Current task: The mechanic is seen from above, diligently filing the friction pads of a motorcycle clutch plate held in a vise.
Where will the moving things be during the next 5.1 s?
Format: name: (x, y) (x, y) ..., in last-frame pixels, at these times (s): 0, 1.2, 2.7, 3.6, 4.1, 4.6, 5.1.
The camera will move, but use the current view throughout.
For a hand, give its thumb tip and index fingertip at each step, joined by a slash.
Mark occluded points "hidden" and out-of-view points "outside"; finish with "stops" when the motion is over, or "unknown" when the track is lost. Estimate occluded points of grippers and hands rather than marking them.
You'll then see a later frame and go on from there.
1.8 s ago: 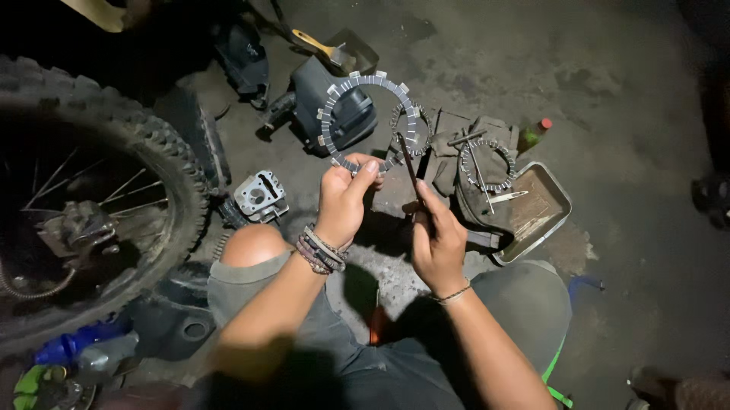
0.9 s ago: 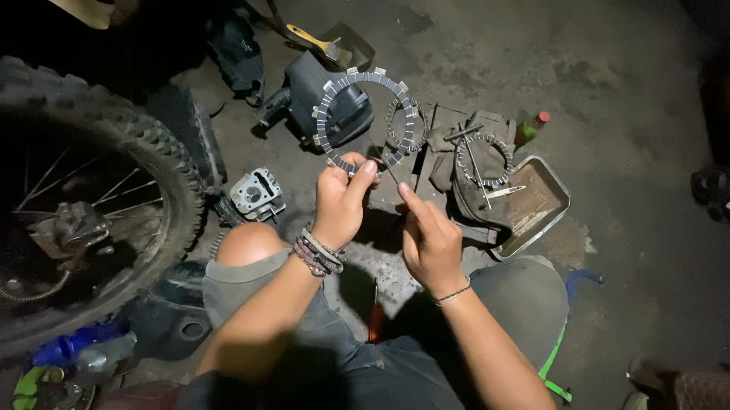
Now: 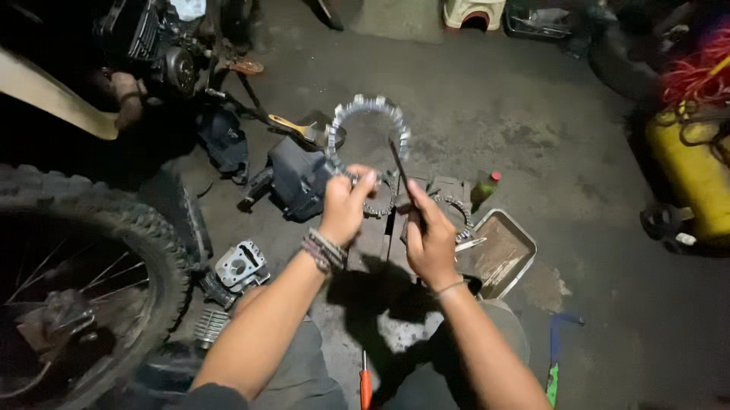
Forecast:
dark hacksaw blade: (401, 173) (388, 186) stops
right hand: (419, 219)/(412, 184) (409, 223)/(393, 196) stops

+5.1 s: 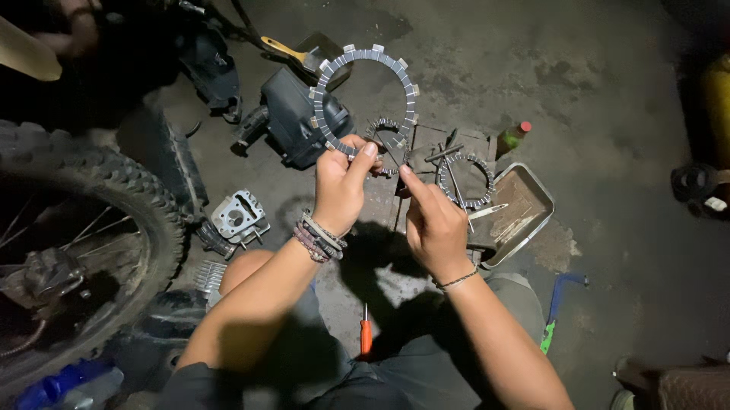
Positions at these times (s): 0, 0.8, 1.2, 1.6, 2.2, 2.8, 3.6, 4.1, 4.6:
tabbed clutch friction plate ring: (364, 102) (379, 116) (337, 95) (352, 101) (364, 108) (341, 98) (356, 102) (348, 101) (317, 86)
left hand: (372, 145)/(375, 155) (383, 156)/(386, 165) (348, 135)/(356, 138) (364, 143)/(370, 147) (374, 151)/(379, 161) (350, 137)/(358, 141) (366, 145)/(371, 151) (359, 143)/(364, 151) (335, 130)/(344, 130)

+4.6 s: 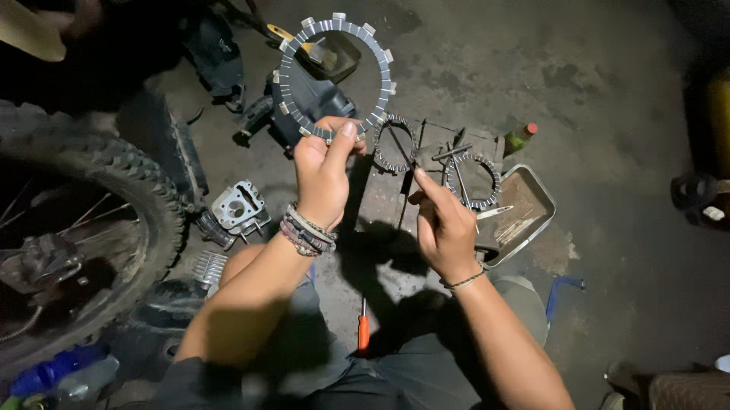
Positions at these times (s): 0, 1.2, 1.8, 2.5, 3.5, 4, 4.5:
tabbed clutch friction plate ring: (334, 79) (380, 98) (380, 99) (377, 96) (379, 105) (352, 85) (369, 94)
dark hacksaw blade: (407, 158) (408, 159) (409, 158) (410, 158) (408, 159) (432, 158) (404, 158)
left hand: (351, 125)/(359, 125) (387, 147)/(393, 158) (387, 145)/(391, 157) (386, 145)/(392, 153) (385, 147)/(386, 157) (363, 130)/(372, 132) (379, 141)/(384, 145)
right hand: (429, 201)/(416, 172) (433, 202)/(416, 173) (432, 203)/(416, 173) (435, 202)/(418, 171) (430, 202)/(415, 171) (439, 200)/(437, 170) (427, 200)/(414, 173)

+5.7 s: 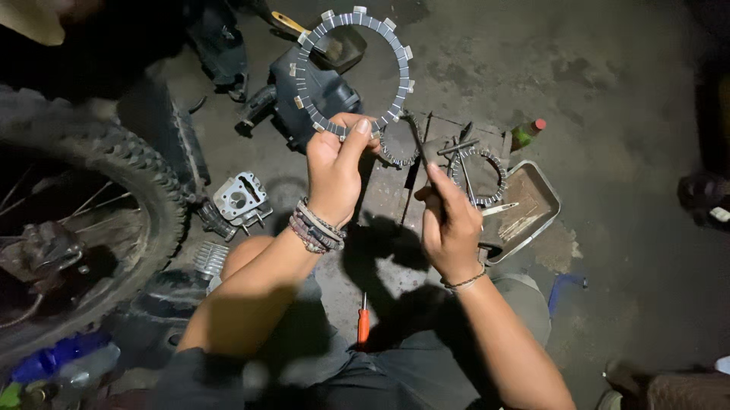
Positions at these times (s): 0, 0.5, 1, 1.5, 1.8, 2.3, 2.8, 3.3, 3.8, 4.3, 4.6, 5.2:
tabbed clutch friction plate ring: (351, 73) (370, 82) (370, 84) (383, 92) (383, 93) (385, 95) (342, 75) (363, 79) (381, 90) (370, 91) (356, 81) (365, 84)
dark hacksaw blade: (422, 151) (411, 154) (409, 156) (413, 151) (411, 151) (412, 152) (423, 160) (411, 154) (413, 152) (405, 157) (417, 160) (412, 150)
left hand: (365, 122)/(375, 124) (382, 132)/(388, 139) (378, 131)/(384, 138) (390, 137)/(391, 147) (390, 139)/(390, 150) (391, 140)/(392, 153) (358, 123)/(367, 124) (376, 131)/(383, 132) (391, 141)/(394, 150) (377, 140)/(383, 147) (368, 133)/(376, 137) (377, 134)/(386, 141)

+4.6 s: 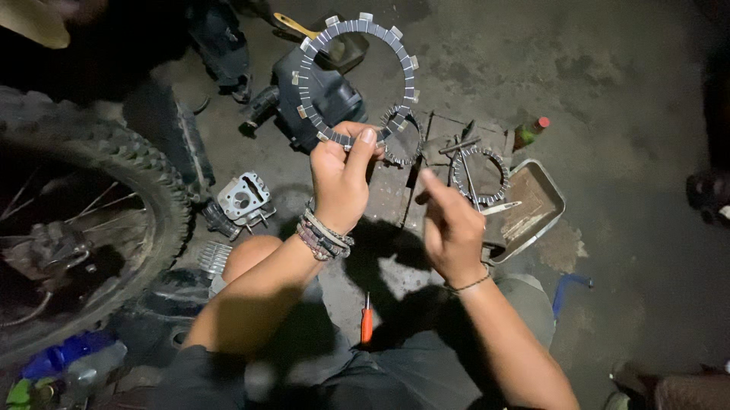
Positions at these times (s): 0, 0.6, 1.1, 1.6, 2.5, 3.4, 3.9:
tabbed clutch friction plate ring: (356, 81) (365, 84) (367, 87) (365, 88) (372, 90) (372, 87) (341, 68)
left hand: (368, 132)/(376, 136) (377, 133)/(386, 140) (380, 136)/(387, 147) (378, 136)/(385, 147) (382, 139)/(389, 150) (384, 136)/(388, 145) (356, 118)/(366, 119)
right hand: (434, 203)/(424, 173) (432, 194)/(420, 166) (435, 197)/(416, 168) (433, 198)/(415, 168) (437, 199)/(416, 168) (434, 197)/(414, 162) (434, 197)/(419, 166)

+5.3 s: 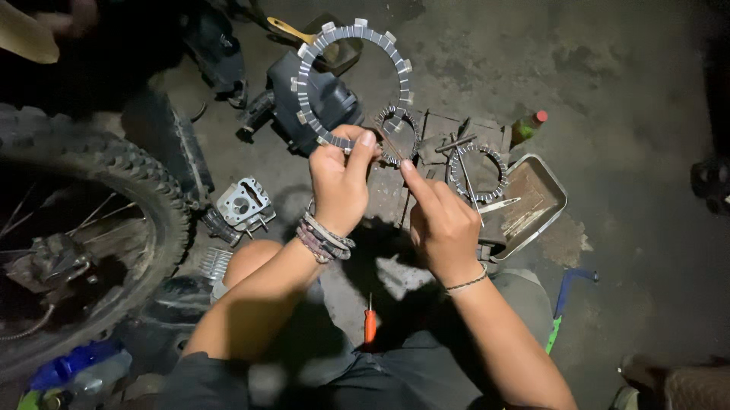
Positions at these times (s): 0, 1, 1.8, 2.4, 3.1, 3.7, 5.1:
tabbed clutch friction plate ring: (352, 87) (365, 96) (349, 81) (420, 119) (358, 83) stops
dark hacksaw blade: (396, 151) (399, 150) (439, 138) (434, 149) (398, 150) (394, 146) (400, 150)
left hand: (367, 135)/(375, 145) (379, 145)/(388, 156) (363, 132)/(374, 137) (394, 146)/(393, 149) (367, 131)/(376, 138) (367, 129)/(372, 137) (371, 132)/(378, 138)
right hand: (428, 197)/(404, 166) (431, 191)/(406, 161) (452, 191)/(449, 160) (454, 195)/(443, 167) (425, 199)/(407, 166) stops

